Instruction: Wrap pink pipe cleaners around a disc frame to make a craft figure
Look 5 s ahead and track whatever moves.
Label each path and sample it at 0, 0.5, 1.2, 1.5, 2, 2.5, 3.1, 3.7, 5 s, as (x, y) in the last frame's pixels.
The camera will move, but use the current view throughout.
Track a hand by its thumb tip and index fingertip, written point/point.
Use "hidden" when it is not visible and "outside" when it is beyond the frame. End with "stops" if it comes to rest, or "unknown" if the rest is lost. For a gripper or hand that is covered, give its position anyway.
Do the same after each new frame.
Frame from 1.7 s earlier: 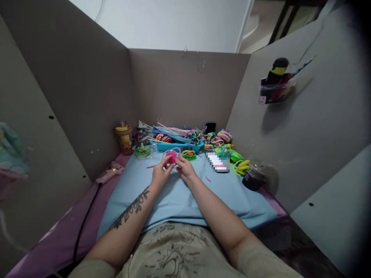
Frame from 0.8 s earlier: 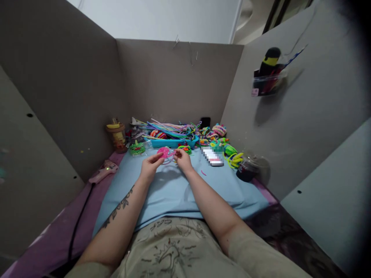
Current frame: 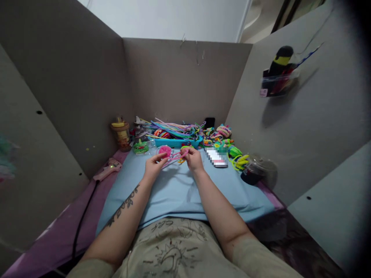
pink woven pipe-cleaner disc: (165, 151) (168, 153) (151, 148) (163, 151) (166, 151) (166, 152) (163, 151) (161, 150) (166, 152)
left hand: (169, 159)/(167, 154) (170, 161)/(170, 155) (155, 151)/(152, 147) (166, 157)/(164, 152) (170, 159)/(168, 154) (170, 158)/(167, 153) (168, 157)/(165, 152) (166, 155)/(163, 151) (169, 159)/(169, 156)
right hand: (182, 151)/(181, 152) (170, 161)/(172, 161) (167, 184)/(161, 178) (173, 158)/(172, 159) (175, 157)/(173, 158) (174, 157)/(173, 160) (173, 158)/(173, 160) (171, 159)/(171, 157) (173, 157)/(170, 157)

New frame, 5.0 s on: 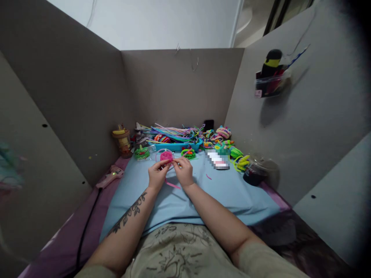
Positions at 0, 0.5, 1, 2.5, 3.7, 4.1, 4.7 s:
right hand: (173, 161)/(171, 161) (174, 162)/(174, 165) (173, 167)/(169, 160) (177, 160)/(179, 158) (212, 156)/(217, 154) (188, 155)/(190, 154) (172, 163)/(176, 166)

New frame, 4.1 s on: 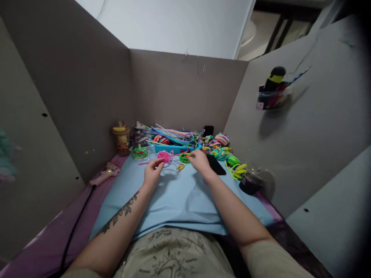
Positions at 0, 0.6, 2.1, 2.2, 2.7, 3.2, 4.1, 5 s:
right hand: (187, 158)/(189, 158) (171, 165)/(174, 169) (177, 162)/(177, 161) (179, 163)/(178, 159) (183, 161)/(182, 160) (179, 159)/(179, 160) (167, 177)/(165, 173) (175, 163)/(175, 160)

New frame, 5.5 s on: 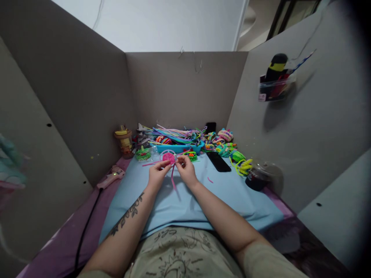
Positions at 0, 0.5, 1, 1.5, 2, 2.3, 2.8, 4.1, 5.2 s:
right hand: (176, 163)/(177, 159) (176, 162)/(177, 161) (176, 164)/(177, 166) (172, 169)/(170, 163) (181, 159)/(179, 161) (176, 162)/(176, 160) (174, 165)/(177, 166) (177, 164)/(180, 168) (178, 162)/(181, 166)

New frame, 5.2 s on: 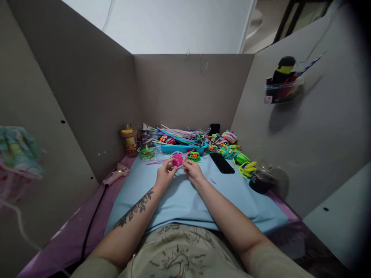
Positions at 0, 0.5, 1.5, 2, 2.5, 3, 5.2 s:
pink woven pipe-cleaner disc: (177, 160) (174, 158) (171, 158) (178, 151) (179, 153) (183, 157) (185, 159)
left hand: (179, 168)/(176, 161) (178, 166)/(176, 161) (175, 163)/(174, 160) (181, 155)/(180, 154) (180, 156)/(181, 156) (183, 162)/(183, 162) (185, 157)/(185, 158)
right hand: (182, 161)/(185, 165) (181, 162)/(183, 164) (177, 161)/(179, 162) (185, 155)/(186, 156) (188, 156)/(190, 155) (189, 159)/(187, 156) (190, 163)/(189, 163)

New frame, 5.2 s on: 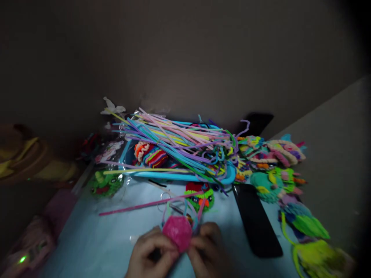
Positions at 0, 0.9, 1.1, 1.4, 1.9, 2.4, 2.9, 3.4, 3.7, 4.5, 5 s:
pink woven pipe-cleaner disc: (177, 232) outside outside outside outside outside outside outside outside outside outside
left hand: (177, 249)/(177, 256) outside outside outside outside outside outside outside outside outside/(99, 246) outside/(104, 253)
right hand: (188, 243)/(185, 249) outside outside outside outside outside outside outside outside outside outside

